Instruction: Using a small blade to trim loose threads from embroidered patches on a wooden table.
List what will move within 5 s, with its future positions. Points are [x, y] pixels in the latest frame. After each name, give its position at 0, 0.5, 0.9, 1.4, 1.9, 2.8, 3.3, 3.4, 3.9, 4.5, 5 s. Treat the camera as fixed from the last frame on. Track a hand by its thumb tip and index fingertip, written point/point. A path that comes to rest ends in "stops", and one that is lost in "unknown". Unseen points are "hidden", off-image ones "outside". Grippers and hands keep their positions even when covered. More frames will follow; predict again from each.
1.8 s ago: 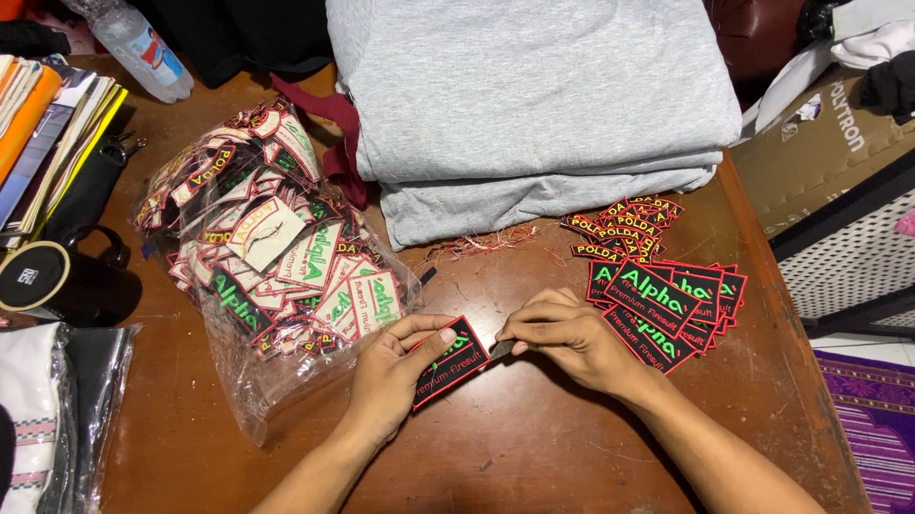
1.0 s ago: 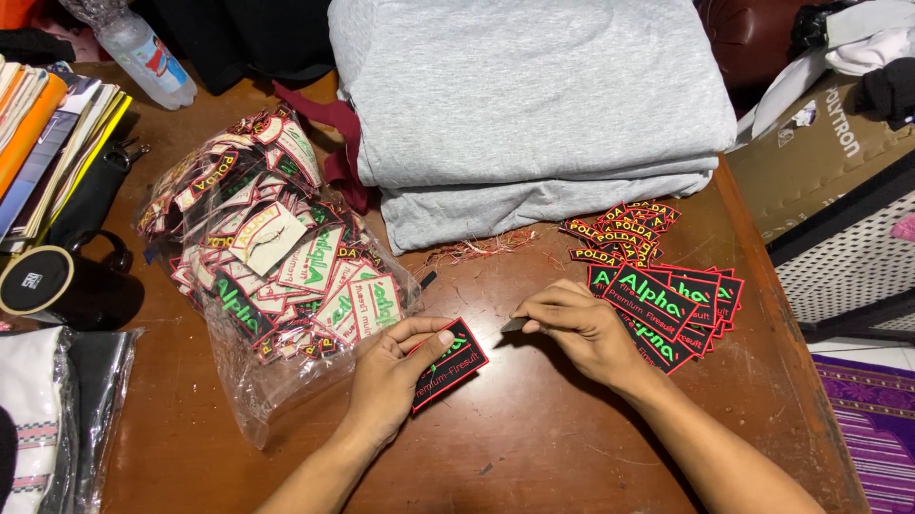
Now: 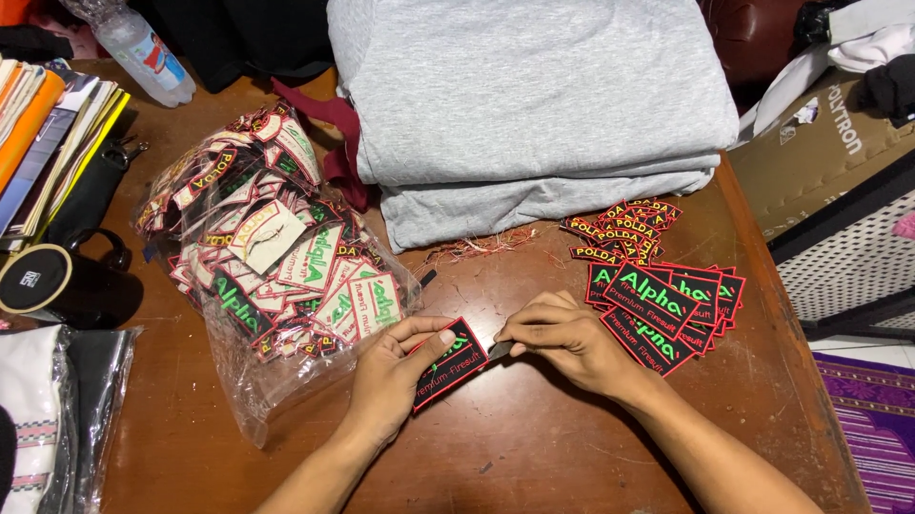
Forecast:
thread snips with yellow handle: [519, 343] [521, 341] [542, 297] [521, 322] [518, 332] [513, 335] [510, 344] [510, 344] [514, 337] [512, 340] [513, 344]
right hand: [510, 351]/[497, 344] [514, 347]/[500, 342] [536, 307]/[529, 291] [528, 330]/[506, 316] [527, 338]/[502, 325] [508, 344]/[497, 322] [515, 347]/[492, 329] [514, 346]/[491, 329] [507, 344]/[501, 329] [510, 353]/[498, 332] [509, 356]/[496, 333]

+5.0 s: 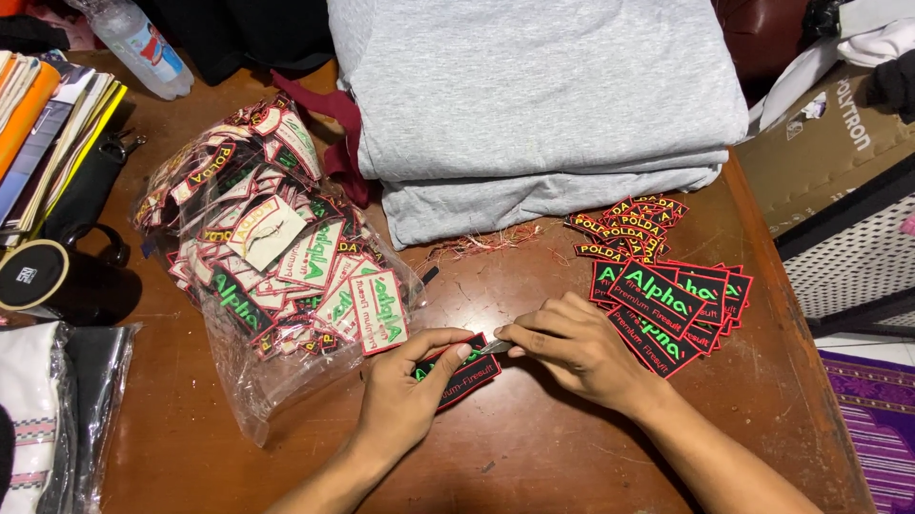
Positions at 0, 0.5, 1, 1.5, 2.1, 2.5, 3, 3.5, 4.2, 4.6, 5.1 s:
thread snips with yellow handle: [516, 344] [516, 342] [518, 334] [515, 340] [512, 345] [528, 325] [521, 364] [530, 363] [524, 337] stops
left hand: [463, 350]/[471, 337] [462, 350]/[470, 337] [459, 345]/[465, 332] [460, 348]/[466, 335] [464, 345]/[469, 334] [458, 340]/[461, 330] [470, 354]/[472, 334] [453, 334]/[450, 318] [463, 342]/[468, 331] stops
right hand: [512, 355]/[499, 332] [517, 351]/[503, 332] [517, 345]/[504, 324] [522, 345]/[499, 329] [515, 353]/[501, 335] [530, 334]/[517, 299] [497, 378]/[498, 350] [514, 368]/[510, 353] [516, 353]/[502, 329] stops

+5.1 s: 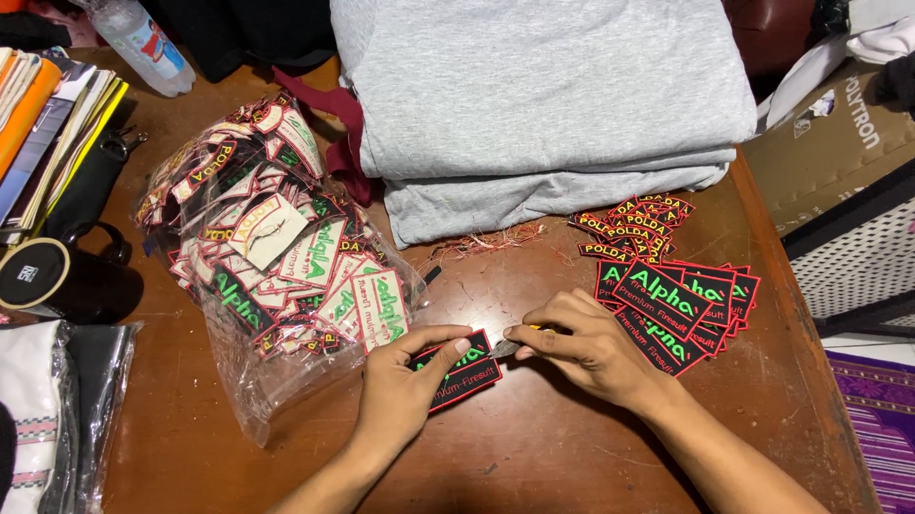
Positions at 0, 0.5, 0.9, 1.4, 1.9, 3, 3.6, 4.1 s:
black Alpha patch with red border: [455, 370] [456, 371] [457, 371] [454, 369] [451, 361] [453, 362] [455, 359] [490, 348]
thread snips with yellow handle: [525, 343] [523, 345] [522, 345] [527, 334] [531, 326] [522, 343] [549, 303] [546, 323]
left hand: [464, 343]/[471, 335] [466, 345]/[471, 334] [465, 344]/[472, 335] [463, 342]/[467, 333] [450, 336]/[456, 323] [454, 337]/[459, 325] [437, 351]/[459, 319] [472, 350]/[473, 329]
right hand: [518, 356]/[507, 336] [516, 359]/[503, 338] [514, 359]/[503, 339] [522, 346]/[510, 330] [527, 340]/[517, 314] [517, 355]/[508, 334] [554, 308]/[531, 291] [521, 335]/[522, 335]

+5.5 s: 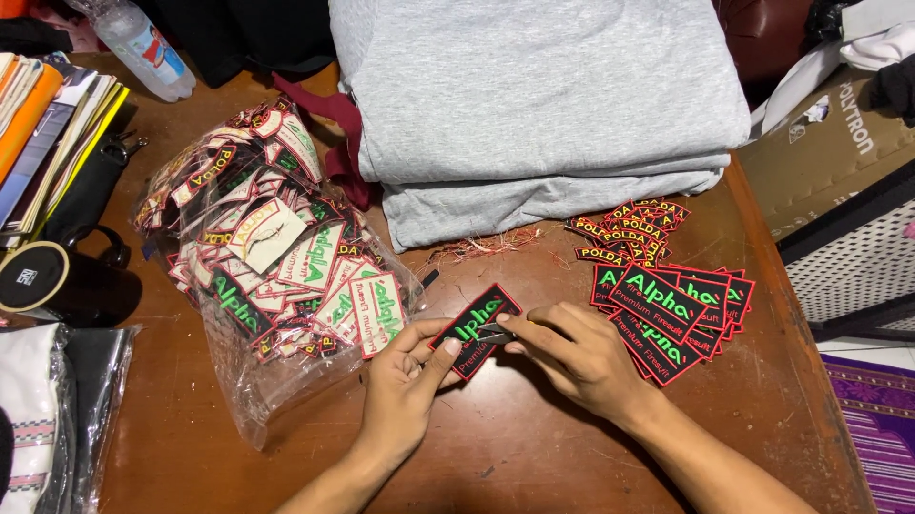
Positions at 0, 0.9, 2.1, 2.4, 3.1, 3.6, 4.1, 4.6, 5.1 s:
black Alpha patch with red border: [475, 331] [472, 337] [467, 340] [468, 338] [453, 333] [460, 346] stops
thread snips with yellow handle: [513, 333] [508, 345] [506, 349] [506, 347] [510, 340] [509, 347] stops
left hand: [454, 347]/[458, 331] [457, 345]/[459, 334] [461, 350]/[459, 337] [461, 350]/[459, 339] [462, 347]/[447, 308] [478, 360]/[458, 336] stops

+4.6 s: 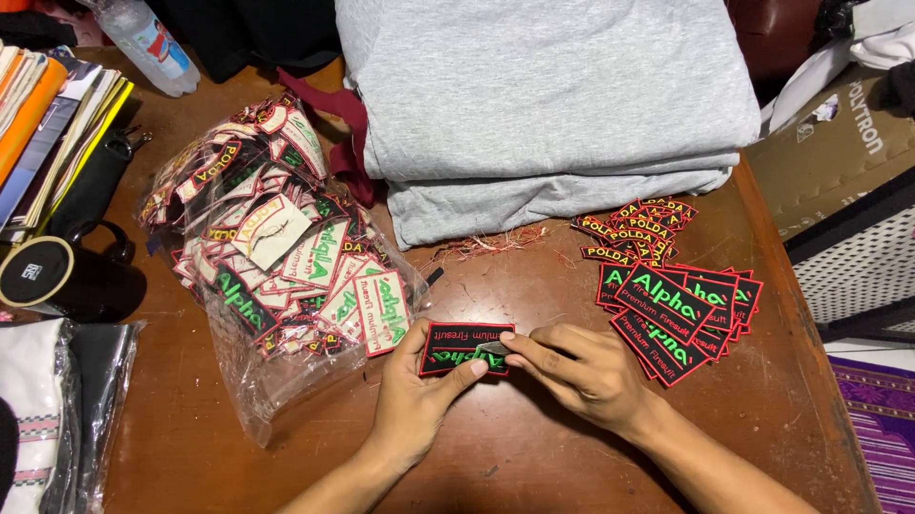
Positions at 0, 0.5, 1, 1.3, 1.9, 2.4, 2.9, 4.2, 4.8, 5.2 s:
left hand: [485, 363]/[467, 339] [481, 358]/[465, 335] [476, 352]/[477, 338] [467, 350]/[473, 335] [466, 343]/[471, 336] [471, 350]/[474, 344] stops

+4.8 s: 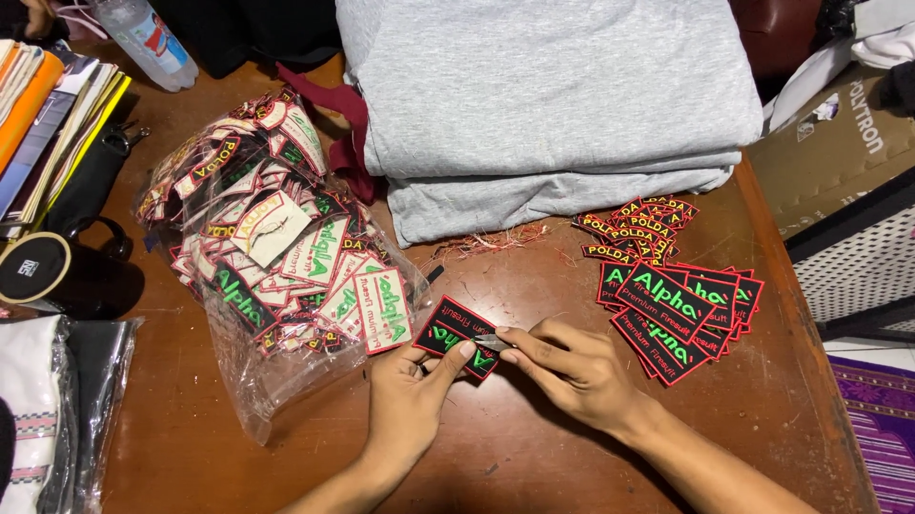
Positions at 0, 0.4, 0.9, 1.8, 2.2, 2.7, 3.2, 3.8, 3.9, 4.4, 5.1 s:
black Alpha patch with red border: [460, 338] [462, 339] [463, 342] [465, 340] [458, 330] [468, 339] [499, 377] [503, 327] [506, 324] [502, 330] [496, 349]
thread snips with yellow handle: [513, 344] [512, 345] [512, 346] [526, 332] [537, 318] [519, 330] [552, 342] [580, 334] [582, 336] [578, 338] [571, 344]
left hand: [469, 347]/[475, 340] [473, 350]/[476, 344] [474, 353]/[476, 343] [471, 351]/[473, 345] [464, 341]/[464, 329] [463, 341]/[477, 336] [507, 381]/[517, 360] [469, 355]/[481, 348] [467, 348]/[474, 344] [480, 351]/[474, 334] [483, 354]/[485, 353]
right hand: [509, 360]/[502, 332] [510, 361]/[502, 334] [510, 361]/[502, 335] [524, 346]/[516, 320] [535, 333]/[535, 290] [522, 347]/[510, 319] [512, 354]/[500, 339] [534, 329]/[534, 331] [538, 329]/[540, 331] [534, 331]/[534, 336] [528, 343]/[529, 348]

